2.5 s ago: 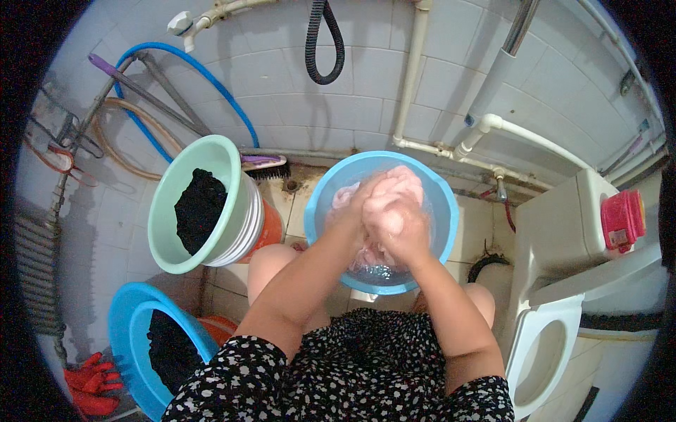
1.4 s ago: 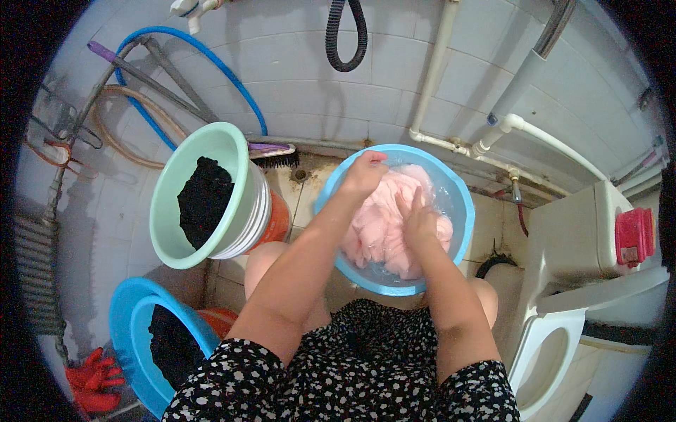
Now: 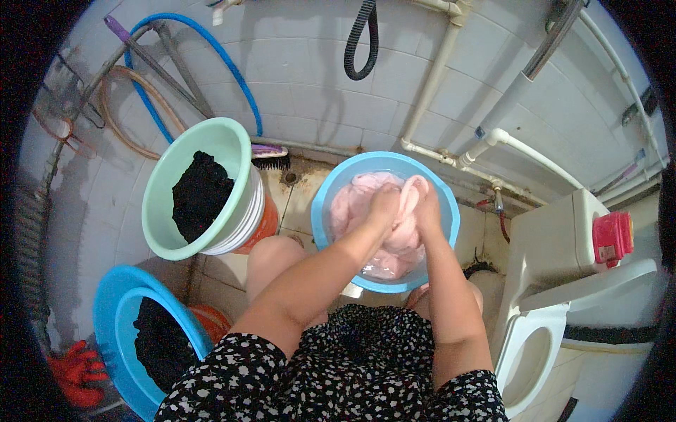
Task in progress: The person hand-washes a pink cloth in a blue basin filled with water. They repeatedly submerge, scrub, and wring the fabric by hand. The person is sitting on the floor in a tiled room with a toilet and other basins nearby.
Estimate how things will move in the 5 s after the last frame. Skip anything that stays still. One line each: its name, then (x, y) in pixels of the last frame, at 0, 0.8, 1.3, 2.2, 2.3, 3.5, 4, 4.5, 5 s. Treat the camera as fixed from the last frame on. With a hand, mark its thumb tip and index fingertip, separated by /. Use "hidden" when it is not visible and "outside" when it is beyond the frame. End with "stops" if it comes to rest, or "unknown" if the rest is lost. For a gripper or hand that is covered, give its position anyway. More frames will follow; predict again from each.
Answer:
pink cloth: (382, 222) (391, 218) (381, 225) (381, 234) (384, 234) (386, 227) (398, 217) (387, 226) (394, 216)
left hand: (399, 188)/(407, 190) (392, 157)/(395, 159) (377, 194)/(370, 184) (382, 189)/(377, 181) (379, 189)/(372, 182) (371, 195)/(368, 186) (366, 189)/(364, 174) (360, 188)/(359, 183) (373, 198)/(369, 187)
right hand: (418, 182)/(415, 182) (398, 203)/(413, 180) (392, 209)/(404, 186) (387, 198)/(387, 201) (399, 210)/(406, 203) (399, 241)/(399, 216) (350, 216)/(358, 198) (408, 196)/(403, 190) (370, 241)/(375, 216)

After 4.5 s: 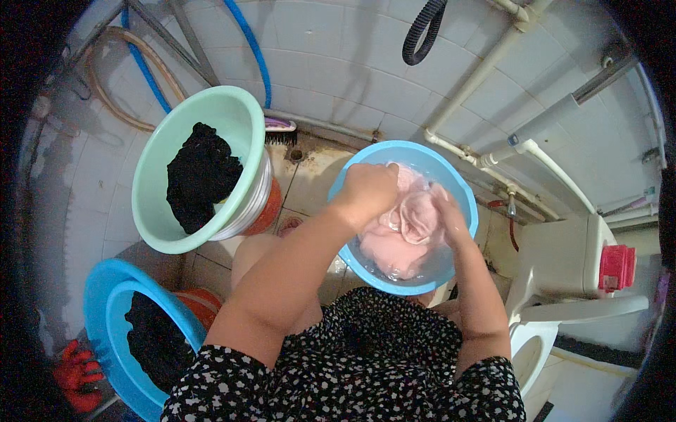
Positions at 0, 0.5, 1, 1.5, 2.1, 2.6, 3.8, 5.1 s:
pink cloth: (406, 224) (412, 212) (398, 219) (439, 223) (416, 212) (419, 221) (422, 220) (454, 231)
left hand: (389, 184)/(386, 177) (400, 196)/(395, 182) (401, 195)/(397, 189) (444, 219)/(452, 189) (409, 139)/(412, 129) (396, 170)/(403, 163) (425, 152)/(444, 170) (437, 224)/(443, 204)
right hand: (432, 195)/(426, 187) (384, 236)/(392, 210) (398, 202)/(402, 194) (497, 194)/(489, 173) (470, 194)/(466, 189) (488, 206)/(493, 197) (454, 209)/(448, 194) (521, 216)/(529, 201)

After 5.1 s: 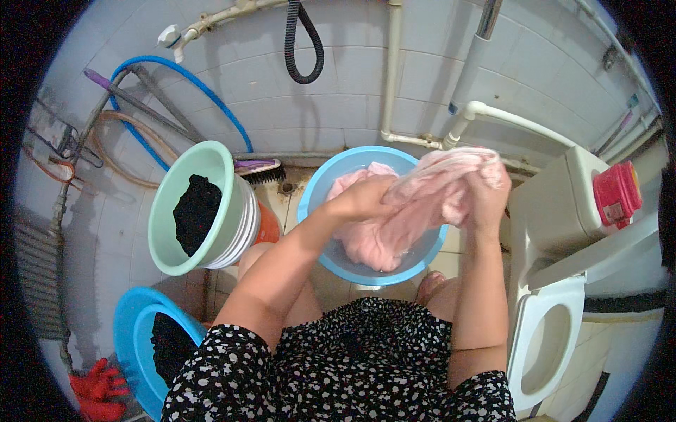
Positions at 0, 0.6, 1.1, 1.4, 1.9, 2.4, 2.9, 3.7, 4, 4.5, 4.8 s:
pink cloth: (407, 209) (395, 197) (375, 216) (384, 214) (395, 214) (391, 202) (372, 213) (381, 209) (376, 206) (372, 205) (369, 196)
left hand: (397, 209)/(400, 190) (357, 140)/(385, 141) (364, 159)/(391, 169) (382, 166)/(389, 175) (400, 202)/(399, 186) (352, 151)/(375, 142) (370, 163)/(392, 174) (367, 159)/(380, 161) (368, 172)/(386, 176) (340, 141)/(357, 149) (305, 131)/(326, 139)
right hand: (464, 171)/(466, 153) (460, 164)/(449, 154) (371, 176)/(386, 175) (402, 165)/(410, 154) (435, 168)/(435, 155) (439, 170)/(437, 144) (362, 189)/(371, 190) (417, 158)/(411, 164) (341, 205)/(353, 202) (391, 189)/(393, 180) (423, 197)/(425, 173)

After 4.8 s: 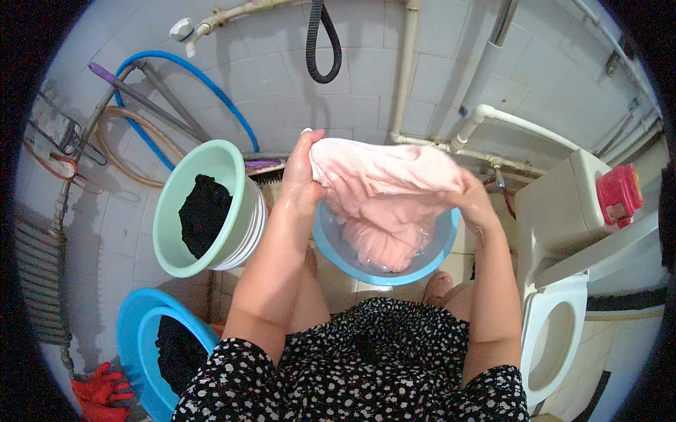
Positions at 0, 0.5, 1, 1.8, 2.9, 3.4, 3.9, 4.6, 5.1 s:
pink cloth: (384, 196) (388, 217) stops
left hand: (321, 131)/(341, 139) (387, 167)/(398, 177) (382, 214)/(388, 197) (388, 166)/(406, 181) (380, 213)/(381, 202) (389, 163)/(400, 169) (389, 183)/(398, 181) (385, 168)/(397, 172) (381, 161)/(393, 172)
right hand: (437, 198)/(437, 174) (388, 210)/(403, 178) (399, 222)/(399, 195) (368, 222)/(377, 213) (397, 220)/(397, 211) (376, 228)/(383, 217) (396, 187)/(407, 190) (417, 172)/(416, 162) (397, 182)/(397, 180)

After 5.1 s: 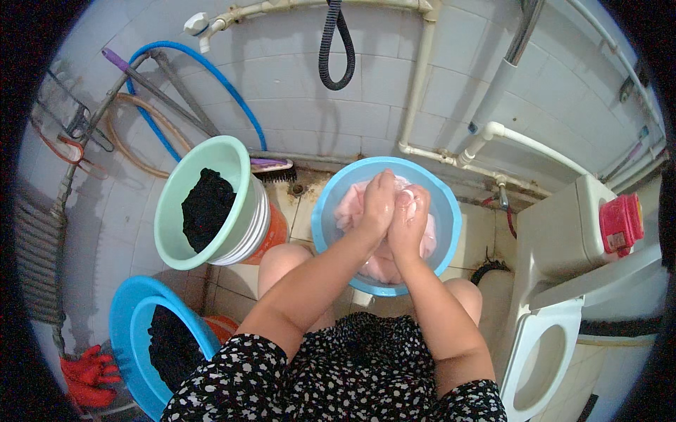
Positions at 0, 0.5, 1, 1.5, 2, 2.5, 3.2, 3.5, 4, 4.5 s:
pink cloth: (389, 224) (392, 228) (387, 217) (378, 232) (416, 203) (388, 235) (407, 224) (397, 229) (401, 218) (391, 230)
left hand: (386, 172)/(398, 183) (418, 195)/(404, 181) (364, 153)/(376, 151) (399, 193)/(399, 180) (360, 172)/(356, 161) (372, 178)/(361, 157) (376, 188)/(367, 160) (362, 195)/(356, 176) (354, 187)/(346, 178) (366, 194)/(358, 186)
right hand: (401, 194)/(400, 192) (438, 171)/(419, 170) (442, 182)/(410, 181) (389, 203)/(398, 186) (499, 103)/(508, 78) (395, 226)/(399, 196) (390, 236)/(392, 211) (408, 211)/(419, 202) (374, 243)/(365, 223) (381, 225)/(381, 214)

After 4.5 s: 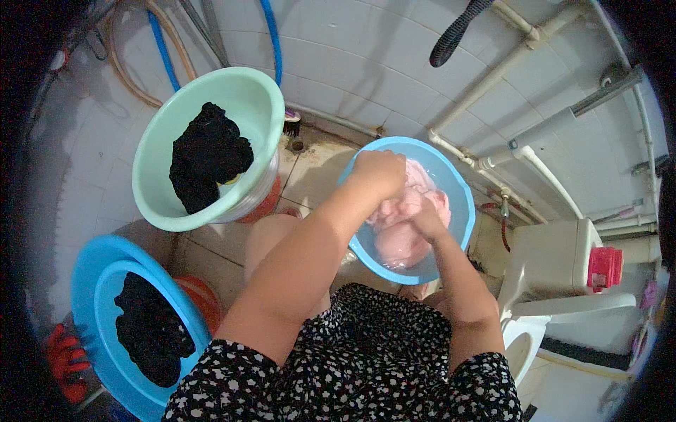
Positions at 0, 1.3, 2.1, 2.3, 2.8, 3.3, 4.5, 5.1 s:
pink cloth: (407, 215) (405, 222) (439, 209) (452, 199) (438, 206) (433, 205) (428, 216) (423, 218)
left hand: (403, 177)/(395, 165) (402, 186)/(394, 173) (438, 167)/(442, 155) (435, 129)/(437, 113) (424, 152)/(416, 132) (408, 118)/(425, 119) (432, 175)/(445, 188) (432, 164)/(443, 180)
right hand: (398, 208)/(398, 196) (425, 193)/(420, 182) (488, 190)/(471, 183) (519, 189)/(502, 183) (518, 190)/(510, 180) (486, 196)/(477, 184) (438, 190)/(437, 198) (448, 187)/(437, 187)

